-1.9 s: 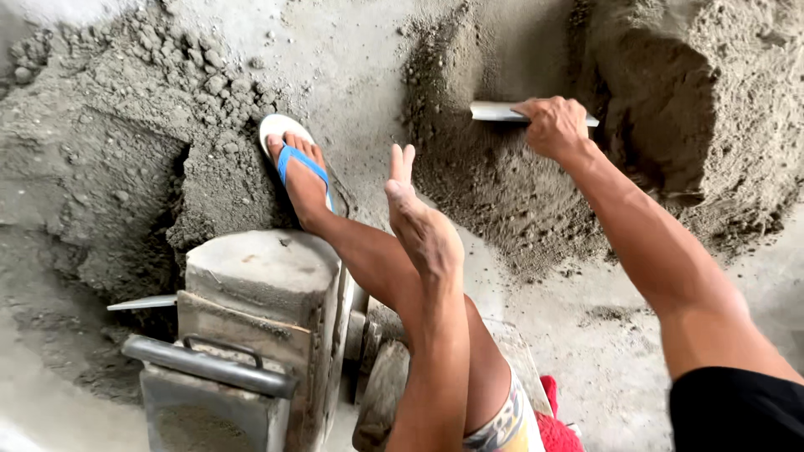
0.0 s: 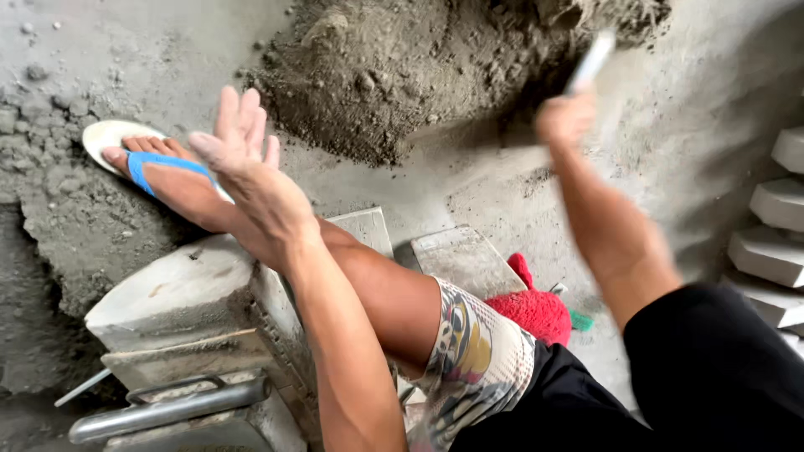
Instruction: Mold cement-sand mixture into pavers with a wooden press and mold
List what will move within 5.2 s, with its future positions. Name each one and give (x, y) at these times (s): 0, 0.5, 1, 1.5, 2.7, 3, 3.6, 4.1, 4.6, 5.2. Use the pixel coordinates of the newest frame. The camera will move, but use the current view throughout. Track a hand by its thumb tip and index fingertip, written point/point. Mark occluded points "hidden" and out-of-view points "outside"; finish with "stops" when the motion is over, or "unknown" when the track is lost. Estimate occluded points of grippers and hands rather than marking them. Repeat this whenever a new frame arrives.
metal hand scraper: (590, 63) (467, 31) (318, 24) (320, 39) hidden hidden hidden hidden (281, 298) (281, 298)
steel pipe: (170, 409) (170, 409) (170, 409) (170, 409) (170, 409) (170, 409) (170, 409) (147, 387) (158, 373) outside
square mold with hexagonal cavity and handles: (188, 437) (188, 437) (188, 437) (188, 437) (188, 437) (188, 437) (188, 437) (188, 437) (188, 437) outside
left hand: (189, 145)/(232, 90) (189, 118)/(226, 79) (153, 118)/(175, 70) (184, 127)/(188, 72) outside outside outside outside (201, 440)/(159, 442) (243, 441)/outside
right hand: (564, 101)/(571, 103) (456, 73)/(458, 50) outside (333, 32)/(288, 27) outside outside (160, 389)/(145, 351) (166, 372)/(166, 339) (207, 340)/(184, 336) outside

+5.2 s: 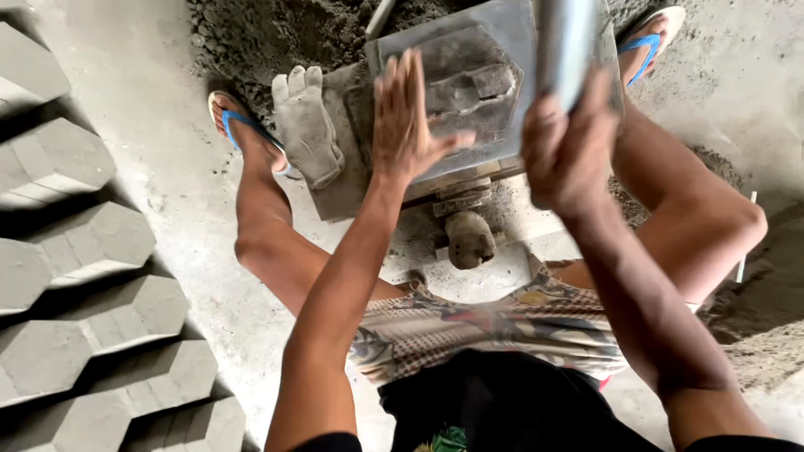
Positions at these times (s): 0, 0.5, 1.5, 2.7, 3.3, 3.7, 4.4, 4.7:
hexagonal wooden press with handle: (459, 88) (459, 88) (459, 88) (459, 88) (440, 35) (481, 202) (493, 270) (493, 270)
steel pipe: (565, 63) (481, 138) (490, 140) (585, 40) (599, 150) stops
square mold with hexagonal cavity and handles: (459, 90) (459, 88) (461, 97) (458, 108) (444, 81) (483, 211) (506, 240) (489, 218)
left hand: (482, 147)/(425, 63) (470, 164)/(410, 82) (474, 161)/(412, 85) (346, 94)/(353, 109) (338, 89)/(347, 102) (388, 159)/(378, 158) (409, 238)/(415, 247) (415, 237)/(420, 236)
right hand: (550, 93)/(543, 99) (475, 112)/(476, 141) (480, 126)/(484, 149) (589, 63)/(591, 26) (541, 33)/(538, 38) (569, 192)/(537, 201) (558, 213)/(537, 226) (556, 212)/(552, 198)

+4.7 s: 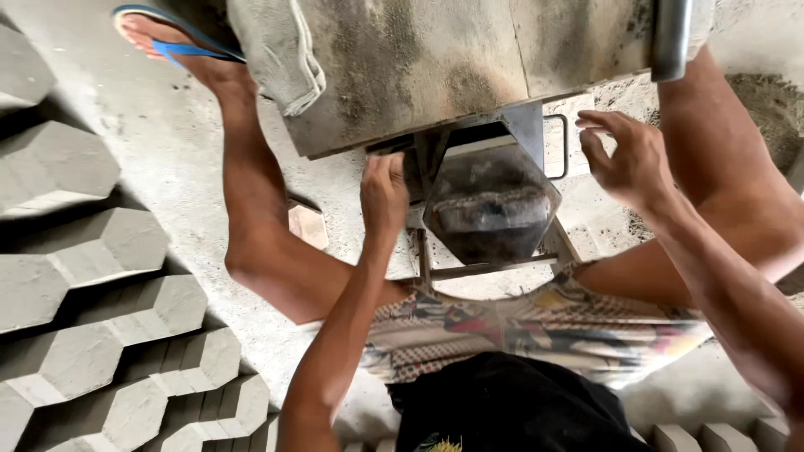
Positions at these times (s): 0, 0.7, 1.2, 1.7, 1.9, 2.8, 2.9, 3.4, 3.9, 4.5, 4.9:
hexagonal wooden press with handle: (490, 211) (491, 184) (287, 2) (289, 22) stops
square mold with hexagonal cavity and handles: (492, 144) (470, 174) stops
hexagonal cement paver: (481, 148) (481, 148) (481, 148) (481, 148) (481, 148) (411, 20) outside hidden outside outside outside
left hand: (398, 167)/(405, 164) (496, 224)/(487, 178) (314, 46)/(277, 5) (331, 132)/(361, 106) (360, 161)/(401, 149) outside/(137, 81) outside unknown
right hand: (578, 140)/(575, 121) (501, 223)/(487, 192) (311, 34)/outside (520, 36)/outside (621, 85)/(612, 82) outside outside unknown

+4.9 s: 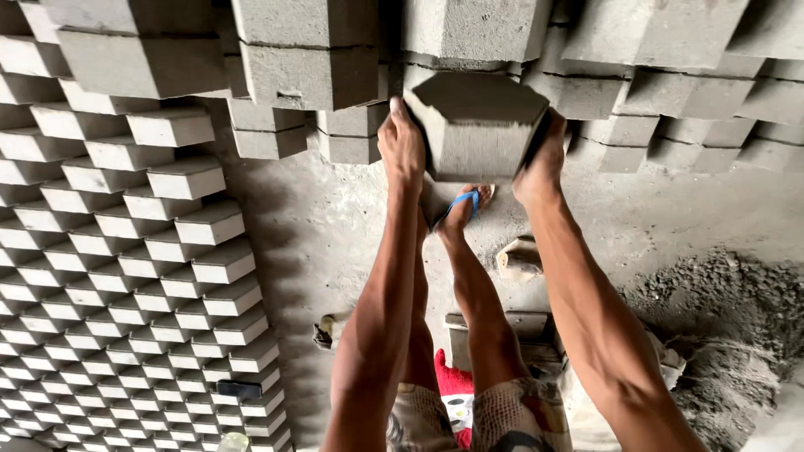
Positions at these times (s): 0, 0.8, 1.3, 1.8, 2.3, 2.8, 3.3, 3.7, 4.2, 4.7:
hexagonal cement paver: (477, 126) (475, 104) (473, 107) (474, 98) (474, 98) hidden hidden hidden hidden hidden
dark hexagonal base plate: (477, 176) (472, 145) (469, 148) (461, 148) (486, 219) outside outside outside (432, 451) (391, 335)
left hand: (393, 101)/(412, 104) (397, 95)/(402, 91) (392, 101)/(401, 99) (393, 128)/(396, 126) (410, 222)/(417, 195) outside/(556, 380) outside outside outside/(456, 441) (407, 335)/(409, 330)
right hand: (548, 104)/(521, 99) (544, 85)/(531, 100) (544, 89)/(530, 109) (527, 136)/(520, 122) (558, 210)/(540, 198) outside/(691, 447) outside outside (377, 425)/(381, 412) (376, 289)/(371, 301)

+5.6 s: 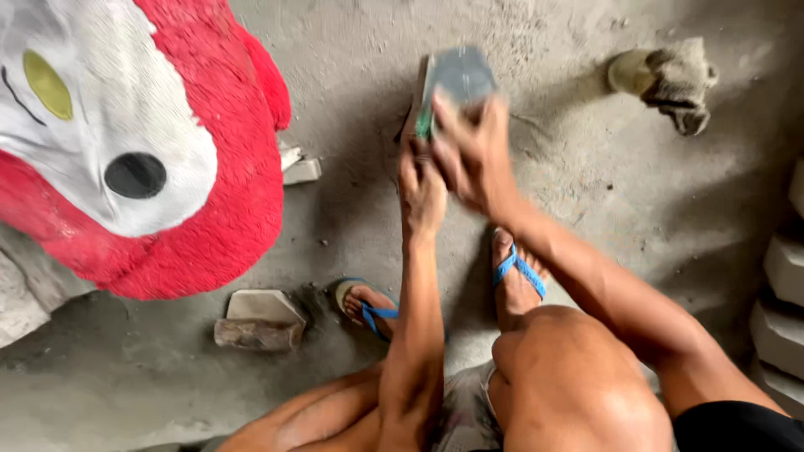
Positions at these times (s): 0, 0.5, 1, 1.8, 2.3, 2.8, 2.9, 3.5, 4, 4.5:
dark hexagonal base plate: (457, 94) (446, 118) (445, 128) (449, 174) hidden hidden hidden hidden outside outside
green scrub brush: (431, 121) (461, 167) (413, 111) (531, 124) (531, 124) (531, 124) (531, 124) hidden hidden hidden
left hand: (421, 146)/(441, 137) (409, 150)/(413, 149) (418, 148)/(426, 168) (355, 226)/(371, 197) unknown
right hand: (452, 131)/(452, 89) (466, 161)/(465, 132) (432, 46)/(451, 101) (549, 112)/(575, 67) unknown

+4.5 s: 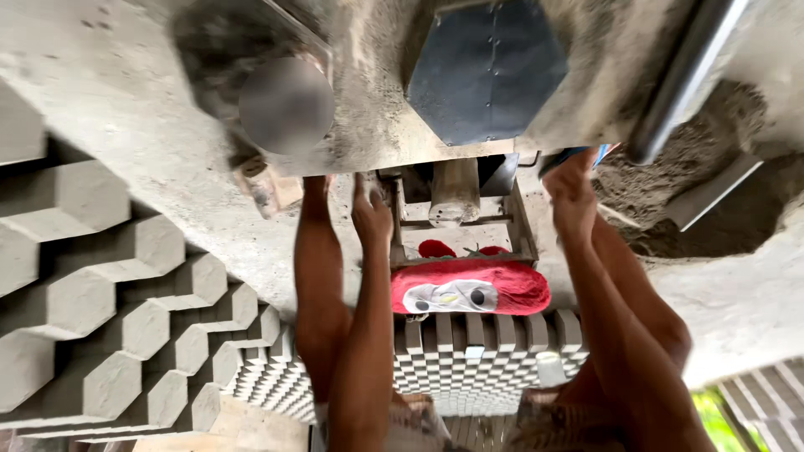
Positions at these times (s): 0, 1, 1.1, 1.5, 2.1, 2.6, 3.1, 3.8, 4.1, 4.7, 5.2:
steel pipe: (688, 78) (688, 78) (688, 78) (688, 78) (708, 122) (738, 79) stops
square mold with hexagonal cavity and handles: (459, 176) (508, 98) (499, 82) (474, 82) (479, 90) (494, 79) stops
left hand: (373, 182)/(361, 174) (322, 113)/(329, 112) (320, 100)/(302, 92) (381, 129)/(333, 103) (434, 250)/(412, 233) (544, 35)/outside outside outside outside outside (414, 49)/(394, 14)
right hand: (557, 184)/(569, 160) (719, 41)/(673, 68) (709, 26)/(664, 53) (680, 38)/(645, 69) (700, 170)/(742, 135) outside outside outside outside outside outside/(753, 61)

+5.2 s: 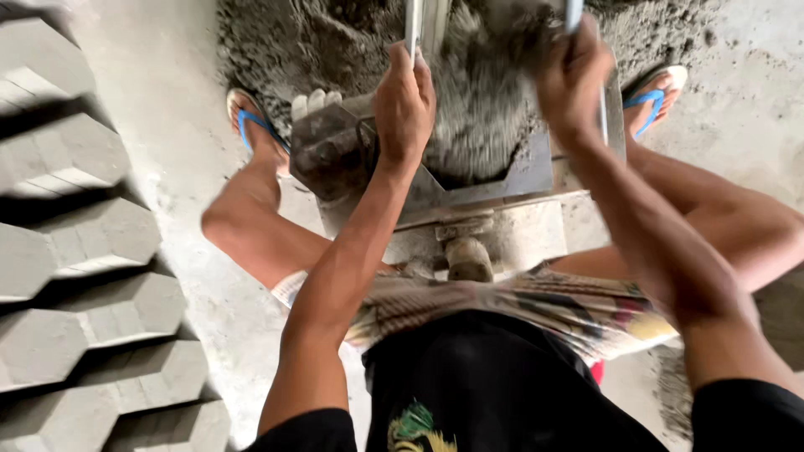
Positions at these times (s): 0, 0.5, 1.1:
flat metal scraper blade: (416, 28) (428, 70) (474, 69)
wide metal scraper blade: (572, 19) (513, 47) (474, 155)
left hand: (421, 65)/(413, 55) (434, 137)/(420, 100) (438, 104)/(448, 70)
right hand: (568, 35)/(561, 53) (529, 88)/(521, 60) (508, 150)/(504, 147)

